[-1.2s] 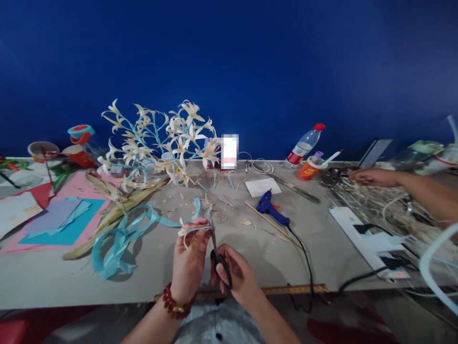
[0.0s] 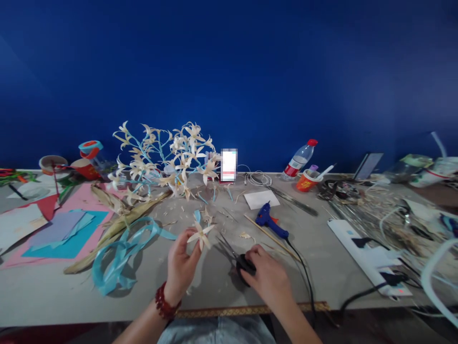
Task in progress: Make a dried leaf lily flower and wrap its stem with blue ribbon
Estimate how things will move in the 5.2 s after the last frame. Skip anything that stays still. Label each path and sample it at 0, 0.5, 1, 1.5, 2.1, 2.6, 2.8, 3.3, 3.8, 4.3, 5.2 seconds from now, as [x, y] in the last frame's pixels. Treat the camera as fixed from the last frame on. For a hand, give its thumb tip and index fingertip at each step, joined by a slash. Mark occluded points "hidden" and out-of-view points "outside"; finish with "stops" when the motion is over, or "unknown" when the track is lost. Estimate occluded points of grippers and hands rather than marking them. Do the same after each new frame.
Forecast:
dried leaf lily flower with blue stem: [201, 234] [210, 225] [215, 223] [213, 221] [214, 219] [215, 219] [216, 220] [215, 222] [209, 219] [208, 218] [210, 222]
black-handled scissors: [238, 259] [230, 256] [230, 256] [230, 256] [230, 256] [230, 256] [230, 256] [230, 256] [230, 256] [237, 247] [237, 233]
left hand: [202, 240]/[200, 237] [206, 234]/[205, 232] [209, 233]/[209, 224] [204, 223]/[204, 227] [206, 229]/[207, 233] [209, 225]/[207, 222] [214, 226]/[214, 223] [213, 227]/[213, 225] [208, 221]/[208, 220] stops
right hand: [245, 268]/[246, 262] [228, 244]/[230, 245] [214, 229]/[219, 231] [214, 229]/[220, 230] [217, 225]/[219, 229] [217, 226]/[220, 230] [217, 227]/[220, 230] [216, 230]/[218, 234] [227, 250]/[231, 249] [247, 255]/[246, 255] [242, 237]/[240, 233]

